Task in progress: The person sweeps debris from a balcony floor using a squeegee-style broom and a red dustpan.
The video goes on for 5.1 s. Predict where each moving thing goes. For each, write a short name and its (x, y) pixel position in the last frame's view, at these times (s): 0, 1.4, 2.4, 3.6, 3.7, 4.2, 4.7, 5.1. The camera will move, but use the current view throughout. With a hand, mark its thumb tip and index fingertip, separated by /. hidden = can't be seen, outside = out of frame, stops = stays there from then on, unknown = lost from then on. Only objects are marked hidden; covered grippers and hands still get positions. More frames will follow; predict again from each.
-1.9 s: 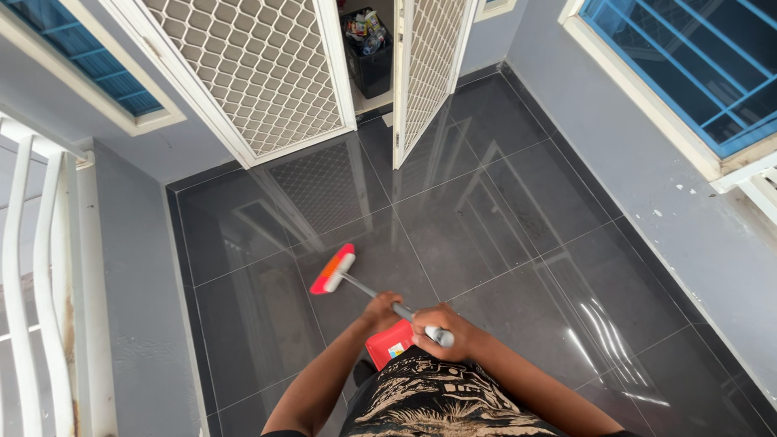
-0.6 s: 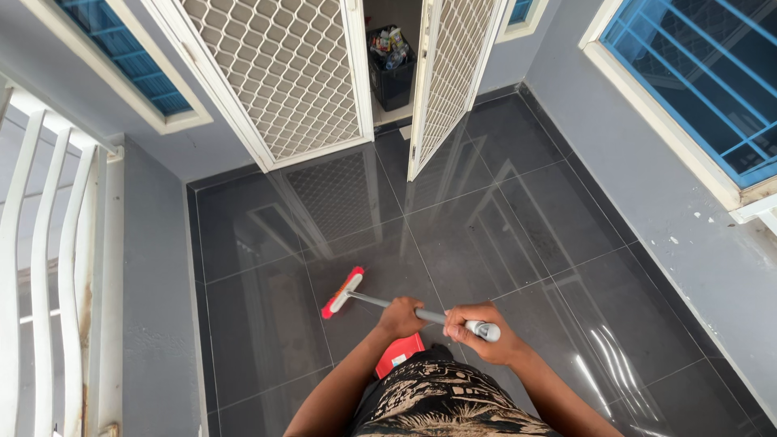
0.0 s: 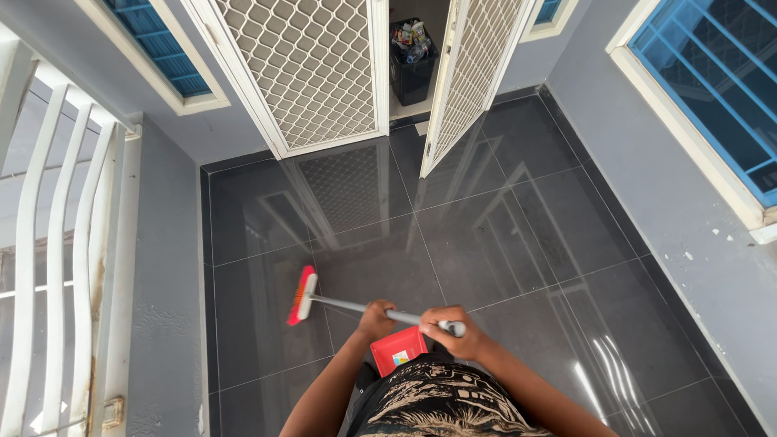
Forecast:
red broom with gray handle: (357, 307) (393, 319) (364, 324) (421, 309) (417, 303) (406, 280) (454, 333) (397, 281)
left hand: (399, 316)/(397, 310) (435, 331)/(432, 324) (409, 327)/(402, 321) (448, 345)/(449, 333) (445, 337)/(448, 329) (426, 310)/(432, 306) (449, 344)/(456, 339) (422, 308)/(421, 303)
right hand: (423, 329)/(425, 332) (460, 348)/(468, 348) (431, 338)/(436, 338) (459, 373)/(463, 385) (466, 373)/(464, 384) (442, 336)/(446, 341) (487, 327)/(491, 350) (433, 320)/(438, 324)

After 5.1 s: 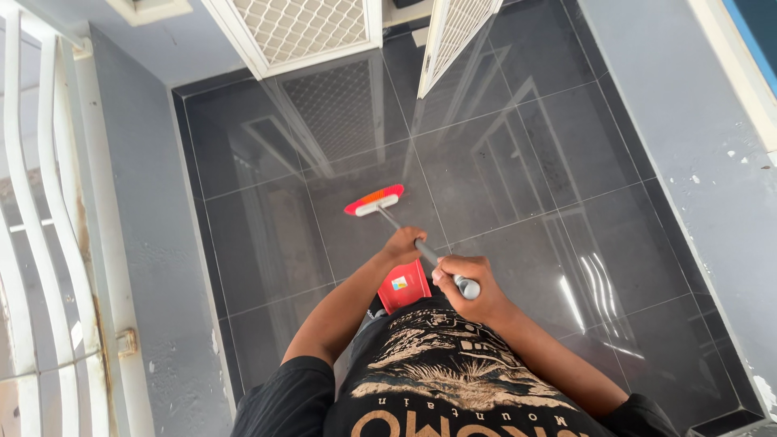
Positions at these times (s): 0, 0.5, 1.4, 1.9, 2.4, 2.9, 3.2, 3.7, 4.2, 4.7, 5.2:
red broom with gray handle: (396, 225) (447, 289) (450, 290) (411, 237) (449, 302) (409, 246) (454, 297) (425, 248) (448, 261) (444, 256) (561, 228)
red dustpan: (403, 285) (403, 285) (403, 285) (403, 285) (403, 285) (403, 285) (403, 285) (403, 285) (403, 285) (402, 271) (445, 227)
left hand: (421, 248)/(420, 243) (440, 293)/(441, 287) (442, 292)/(443, 290) (433, 258)/(432, 252) (449, 301)/(455, 289) (425, 266)/(422, 262) (444, 295)/(446, 290) (442, 275)/(454, 262) (442, 324)/(432, 314) (433, 312)/(427, 306) (463, 267)/(461, 268)
right hand: (436, 272)/(441, 276) (467, 306)/(476, 321) (471, 319)/(491, 330) (461, 313)/(476, 322) (469, 346)/(489, 349) (449, 321)/(465, 326) (475, 338)/(497, 342) (457, 303)/(465, 298) (464, 287)/(468, 289) (459, 276)/(459, 273) (579, 242)/(569, 247)

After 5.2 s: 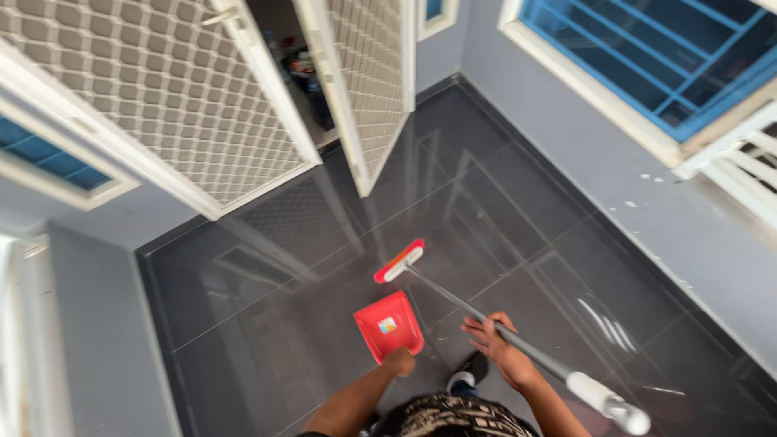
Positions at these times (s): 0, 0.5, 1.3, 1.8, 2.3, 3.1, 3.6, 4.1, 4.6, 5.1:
red broom with gray handle: (471, 311) (556, 211) (559, 104) (551, 89) (522, 72) (376, 126) (400, 118) (404, 103) (360, 114) (402, 105)
red dustpan: (388, 328) (444, 243) (461, 195) (455, 200) (450, 205) stops
left hand: (408, 368)/(409, 370) (467, 264)/(466, 264) (496, 183)/(485, 181) (495, 169)/(484, 169) (496, 131)/(474, 122) (379, 161)/(374, 157) (434, 133)/(430, 132) (400, 144)/(397, 141) (387, 140)/(376, 134) (434, 120)/(434, 123)
right hand: (490, 322)/(485, 328) (568, 225)/(564, 230) (578, 104)/(576, 112) (569, 84)/(568, 91) (537, 72)/(538, 79) (404, 67)/(403, 68) (450, 61)/(448, 61) (449, 48)/(447, 45) (408, 83)/(405, 80) (462, 48)/(460, 48)

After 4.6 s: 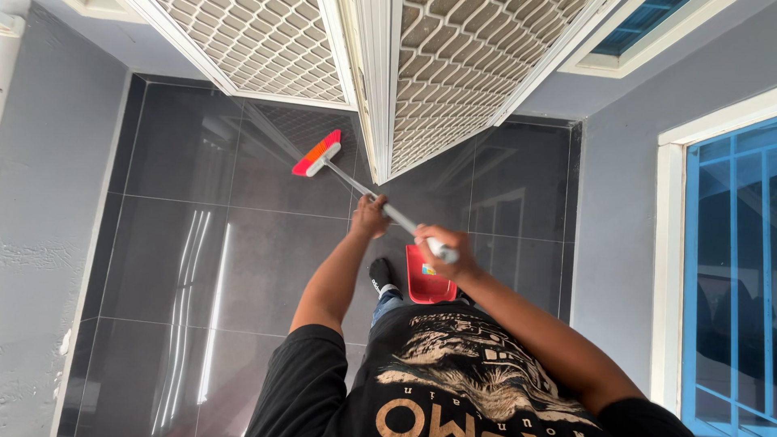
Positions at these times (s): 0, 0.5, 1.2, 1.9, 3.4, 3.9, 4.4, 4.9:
red broom with gray handle: (364, 191) (404, 237) (434, 236) (482, 223) (531, 244) (517, 218) (530, 240) (511, 248)
left hand: (390, 216)/(386, 197) (444, 252)/(444, 251) (462, 251)/(457, 248) (489, 252)/(492, 247) (539, 278)/(529, 270) (519, 248)/(509, 242) (533, 273)/(524, 266) (516, 281)/(511, 275)
right hand: (418, 238)/(419, 231) (500, 283)/(497, 278) (517, 278)/(517, 279) (557, 291)/(557, 297) (586, 337)/(599, 336) (550, 303)/(561, 305) (583, 336)/(598, 343) (582, 337)/(608, 350)

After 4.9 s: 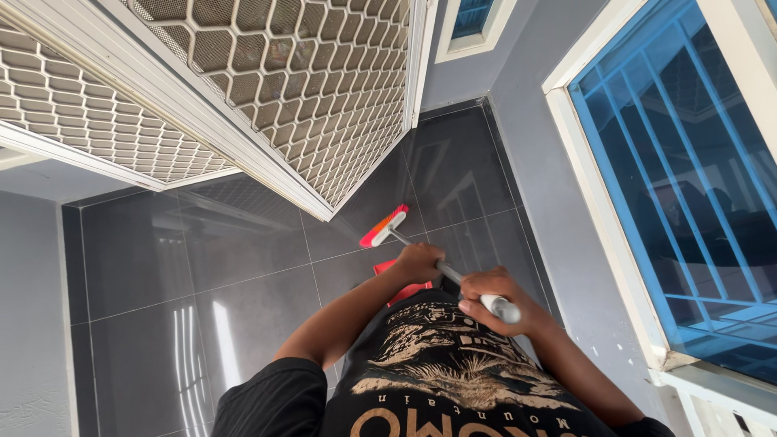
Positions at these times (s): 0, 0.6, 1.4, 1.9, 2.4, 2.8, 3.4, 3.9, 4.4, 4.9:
red broom with gray handle: (407, 243) (413, 231) (411, 240) (413, 230) (443, 282) (408, 241) (430, 227) (470, 213) (469, 191) (491, 148)
left hand: (442, 268)/(436, 264) (436, 258)/(434, 253) (445, 267)/(438, 259) (448, 260)/(446, 249) (443, 289)/(441, 280) (438, 272)/(438, 267) (462, 269)/(456, 259) (490, 258)/(481, 246) (514, 267)/(494, 261) (520, 221)/(508, 213)
right hand: (461, 304)/(487, 307) (449, 290)/(471, 295) (457, 287)/(481, 294) (472, 282)/(482, 295) (468, 317)/(491, 325) (473, 309)/(492, 321) (478, 322)/(501, 332) (466, 257)/(476, 227) (453, 206)/(453, 211) (477, 156)/(465, 165)

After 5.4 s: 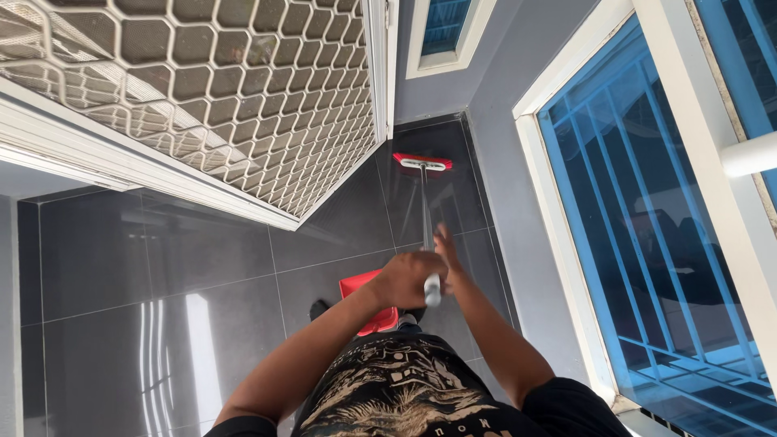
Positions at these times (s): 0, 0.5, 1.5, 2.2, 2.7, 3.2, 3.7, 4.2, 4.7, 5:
red broom with gray handle: (426, 221) (435, 214) (451, 220) (405, 256) (386, 255) (376, 248) (383, 264) (369, 265) (363, 252) (361, 251)
left hand: (448, 297)/(439, 286) (472, 295)/(462, 295) (473, 316)/(478, 308) (414, 355)/(409, 345) (366, 375)/(363, 369) (356, 330)/(343, 325) (326, 356)/(314, 349) (330, 326)/(320, 323) (322, 336)/(314, 335) (329, 308)/(320, 309)
right hand: (438, 225)/(427, 232) (428, 241)/(434, 239) (446, 247)/(452, 250) (396, 282)/(402, 273) (379, 276)/(383, 270) (367, 269)/(371, 265) (367, 269)/(377, 276) (346, 279)/(349, 275) (345, 267)/(358, 268) (351, 263)/(350, 260)

